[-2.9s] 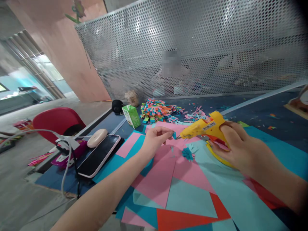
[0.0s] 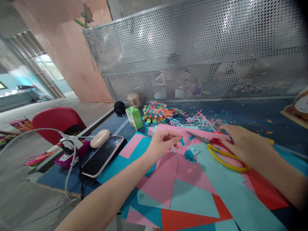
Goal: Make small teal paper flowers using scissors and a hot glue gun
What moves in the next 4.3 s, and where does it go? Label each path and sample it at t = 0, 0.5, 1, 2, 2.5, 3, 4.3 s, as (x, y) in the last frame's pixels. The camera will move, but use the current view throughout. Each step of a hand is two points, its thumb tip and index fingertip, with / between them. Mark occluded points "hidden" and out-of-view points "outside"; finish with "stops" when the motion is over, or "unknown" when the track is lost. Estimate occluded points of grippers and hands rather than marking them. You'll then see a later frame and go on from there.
teal paper flower: (191, 155) (188, 155) (199, 147) (198, 161) (199, 158) (199, 158) (198, 155)
small teal paper strip: (182, 141) (184, 143) (177, 134) (193, 151) (194, 152) (195, 152) hidden
left hand: (183, 137)/(180, 139) (185, 140)/(183, 140) (175, 130)/(174, 131) (193, 147)/(190, 148) (195, 149)/(193, 151) (197, 149)/(194, 145) (190, 144)/(189, 141)
right hand: (221, 138)/(219, 134) (197, 157)/(187, 154) (202, 143)/(200, 147) (201, 161)/(201, 157) (202, 158)/(204, 152) (203, 157)/(204, 149) (210, 161)/(203, 160)

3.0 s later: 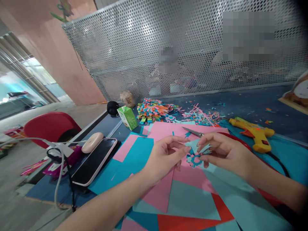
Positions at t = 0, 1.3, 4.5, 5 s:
yellow hot glue gun: (254, 132) (254, 132) (223, 117) (212, 124)
teal paper flower: (195, 158) (194, 155) (178, 138) (176, 136)
left hand: (193, 148)/(190, 143) (185, 143)/(185, 139) (176, 139)/(173, 138) (174, 138)/(171, 137)
right hand: (199, 157)/(201, 146) (207, 160)/(201, 159) (221, 135)/(236, 120) (218, 141)/(225, 132)

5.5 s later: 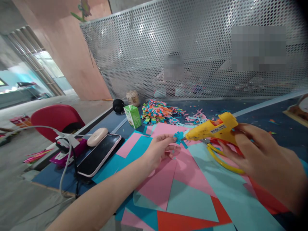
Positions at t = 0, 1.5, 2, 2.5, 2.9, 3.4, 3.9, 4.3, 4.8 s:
yellow hot glue gun: (217, 129) (230, 121) (256, 130) (251, 134) (262, 143) stops
teal paper flower: (180, 137) (177, 132) (179, 134) (182, 136) (192, 149) (196, 151) (195, 164) (197, 163) (199, 160)
left hand: (177, 139)/(176, 139) (174, 133)/(170, 134) (177, 135)/(172, 135) (179, 137)/(175, 137) (191, 146)/(186, 146) (179, 136)/(178, 134) (188, 159)/(203, 153) (188, 163)/(202, 149) (192, 161)/(197, 139)
right hand: (224, 145)/(224, 139) (234, 136)/(244, 131) (251, 132)/(278, 139) (239, 130)/(247, 127) (203, 154)/(195, 145) (200, 152)/(199, 153) (199, 164)/(198, 164) (204, 165)/(202, 167) (214, 168)/(204, 166)

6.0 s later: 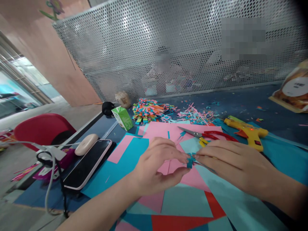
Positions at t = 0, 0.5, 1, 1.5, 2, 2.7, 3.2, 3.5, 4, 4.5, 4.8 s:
left hand: (188, 170)/(189, 162) (195, 183)/(195, 162) (188, 169)/(196, 164) (188, 168)/(193, 166) (192, 175)/(193, 166) (190, 169)/(193, 163) (190, 168)/(193, 165) (186, 169)/(193, 168) (183, 168)/(195, 169) (185, 169)/(195, 169) (187, 170)/(193, 167)
right hand: (210, 163)/(196, 161) (215, 167)/(198, 162) (216, 175)/(196, 165) (215, 176)/(195, 167) (216, 174)/(197, 166) stops

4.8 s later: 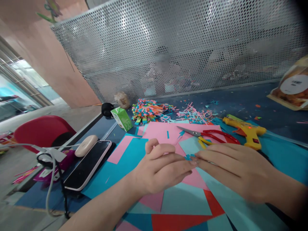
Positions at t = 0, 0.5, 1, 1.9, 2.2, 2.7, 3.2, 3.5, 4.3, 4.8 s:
left hand: (186, 169)/(191, 166) (190, 172)/(188, 152) (185, 157)/(178, 135) (182, 179)/(185, 186) (178, 180)/(184, 191) (179, 181)/(184, 193) (183, 184)/(185, 192) (180, 170)/(187, 177) (189, 158)/(177, 140) (188, 161)/(181, 141)
right hand: (213, 170)/(196, 165) (203, 164)/(193, 164) (193, 156)/(193, 154) (196, 164)/(195, 172) (193, 164)/(195, 169) (192, 167)/(195, 170) (192, 166)/(196, 172) (195, 161)/(198, 171) (196, 151)/(194, 155) (194, 155)/(193, 158)

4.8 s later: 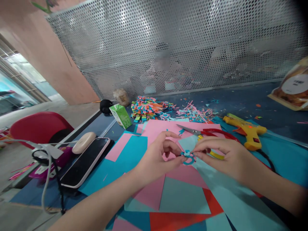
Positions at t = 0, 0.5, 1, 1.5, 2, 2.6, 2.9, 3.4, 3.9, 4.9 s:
teal paper flower: (188, 157) (188, 157) (187, 156) (185, 147) (189, 151) (190, 152) (189, 152) (186, 150) (185, 145) (184, 149)
left hand: (187, 160)/(180, 140) (188, 161)/(181, 140) (187, 156)/(179, 139) (178, 154)/(181, 147) (186, 173)/(194, 176) (185, 172)/(191, 175) (184, 167)/(189, 172) (180, 153)/(177, 141) (183, 145)/(172, 131) (184, 148)/(175, 131)
right hand: (194, 153)/(192, 156) (194, 153)/(193, 157) (196, 150)/(196, 155) (200, 140)/(195, 140) (196, 156)/(196, 168) (195, 153)/(199, 166) (197, 146)/(198, 155) (201, 137)/(199, 135) (191, 150)/(195, 160) (219, 121)/(217, 123)

